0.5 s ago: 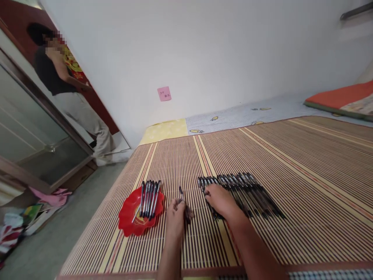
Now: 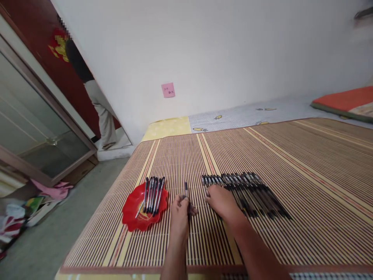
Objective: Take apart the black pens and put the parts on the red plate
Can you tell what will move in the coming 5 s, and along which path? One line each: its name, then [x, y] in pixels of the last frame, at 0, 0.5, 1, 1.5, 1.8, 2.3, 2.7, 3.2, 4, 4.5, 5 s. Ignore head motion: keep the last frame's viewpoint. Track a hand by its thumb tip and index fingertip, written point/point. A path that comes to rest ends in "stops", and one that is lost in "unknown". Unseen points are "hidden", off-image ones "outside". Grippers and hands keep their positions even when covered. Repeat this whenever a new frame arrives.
black pen barrel: [187, 198] [188, 199] [187, 198] [188, 197] [191, 198] [195, 202] [198, 203] [199, 205] [198, 209] stops
pen refill with metal tip: hidden [205, 190] [202, 193] [198, 186] [203, 187] [214, 177] [222, 171] [222, 172] [205, 186] stops
left hand: [190, 195]/[187, 200] [189, 196]/[187, 200] [189, 194]/[186, 199] [198, 198]/[196, 197] [202, 200]/[200, 200] [196, 195]/[204, 198] [200, 198]/[207, 200] [202, 200]/[209, 202] [200, 198]/[202, 195] stops
right hand: [209, 197]/[209, 198] [208, 195]/[208, 198] [205, 195]/[206, 198] [197, 182]/[198, 184] [205, 174]/[202, 176] [222, 165]/[219, 165] [232, 160]/[230, 161] [231, 161]/[229, 160] [206, 181]/[200, 181] [207, 178]/[200, 177] [206, 180]/[201, 178]

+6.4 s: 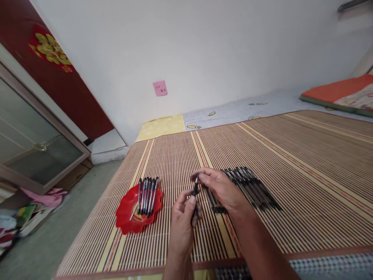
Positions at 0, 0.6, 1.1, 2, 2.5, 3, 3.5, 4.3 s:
black pen barrel: [194, 205] [186, 198] [178, 198] [177, 198] [187, 200] [188, 200] [186, 200] [133, 196]
black and clear pen cap: hidden hidden [196, 178] [190, 188] [199, 169] [195, 177] [189, 184] [135, 183]
left hand: [196, 196]/[195, 192] [190, 193]/[187, 189] [178, 190]/[177, 189] [177, 191]/[177, 192] [189, 194]/[188, 192] [190, 196]/[190, 193] [188, 196]/[186, 194] [136, 194]/[135, 194]
right hand: [196, 178]/[193, 178] [197, 173]/[192, 172] [196, 188]/[192, 185] [190, 191]/[186, 187] [197, 170]/[196, 169] [194, 179]/[193, 179] [188, 185]/[192, 188] [193, 179]/[192, 179]

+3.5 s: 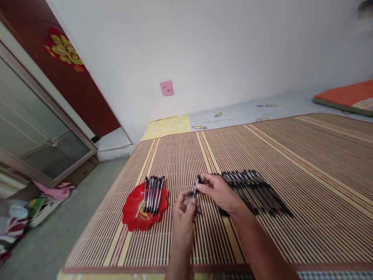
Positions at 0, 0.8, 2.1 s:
black pen barrel: [194, 200] [140, 194] [149, 190]
black and clear pen cap: [197, 184] [142, 181] [149, 182]
left hand: [196, 196]/[193, 194] [142, 192]/[142, 192] [148, 191]/[153, 206]
right hand: [196, 186]/[199, 188] [200, 179]/[199, 179] [244, 157]/[242, 163]

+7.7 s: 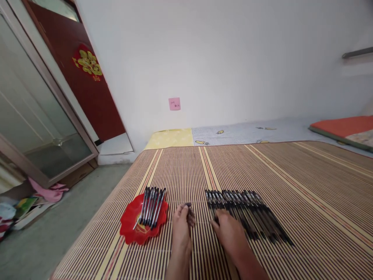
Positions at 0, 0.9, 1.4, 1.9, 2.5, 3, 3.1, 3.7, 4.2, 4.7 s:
black pen barrel: hidden [184, 212] [188, 217] [189, 218] [189, 218] [189, 218] [189, 218] [190, 219] [190, 219] [186, 217]
pen refill with metal tip: hidden hidden hidden hidden hidden hidden hidden hidden [213, 216] [205, 213]
left hand: [190, 204]/[188, 207] [189, 204]/[190, 213] [195, 209]/[192, 215] [196, 209]/[194, 214] [197, 209]/[195, 214] [197, 209]/[195, 213] [197, 209]/[195, 214] [198, 210]/[194, 215] [198, 209]/[194, 215] [194, 207]/[190, 215]
right hand: [215, 220]/[215, 221] [221, 200]/[217, 201] [214, 209]/[210, 210] [214, 209]/[211, 211] [215, 207]/[212, 207] [216, 207]/[210, 203] [216, 207]/[210, 204] [213, 207]/[205, 206] [217, 222]/[217, 223] [210, 217]/[210, 220]

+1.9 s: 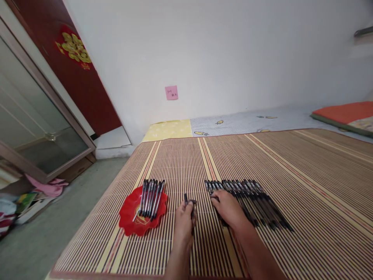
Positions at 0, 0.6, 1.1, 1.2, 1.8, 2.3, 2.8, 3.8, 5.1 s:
black pen barrel: [188, 208] [188, 208] [188, 209] [188, 209] [189, 210] [190, 210] [186, 208] [180, 206] [202, 213]
pen refill with metal tip: hidden hidden hidden hidden hidden [212, 205] [205, 203] [191, 202] [222, 182]
left hand: [196, 200]/[193, 205] [196, 199]/[194, 204] [196, 200]/[195, 204] [197, 200]/[194, 204] [197, 200]/[194, 206] [198, 200]/[194, 206] [194, 198]/[190, 205] [188, 196]/[189, 196] [204, 206]/[211, 203]
right hand: [214, 199]/[211, 201] [215, 197]/[211, 197] [216, 196]/[209, 193] [215, 197]/[209, 194] [212, 197]/[205, 197] [216, 211]/[216, 212] [210, 207]/[209, 209] [194, 208]/[191, 205] [223, 180]/[224, 173]

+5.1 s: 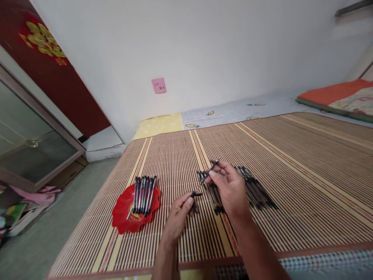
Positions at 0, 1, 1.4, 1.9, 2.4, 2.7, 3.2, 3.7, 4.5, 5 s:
pen refill with metal tip: [209, 172] [192, 185] [192, 187] [195, 186] [194, 186] stops
left hand: [194, 197]/[201, 193] [190, 194]/[194, 197] [192, 195]/[195, 197] [194, 195]/[198, 198] [194, 195]/[198, 196] stops
right hand: [210, 170]/[211, 163] [193, 189]/[190, 187] [195, 184]/[187, 182] [190, 189]/[192, 186] [191, 189]/[191, 185] [194, 186]/[191, 185] [193, 187]/[192, 185] [192, 187]/[191, 184] [192, 187]/[191, 186] [191, 186]/[191, 187]

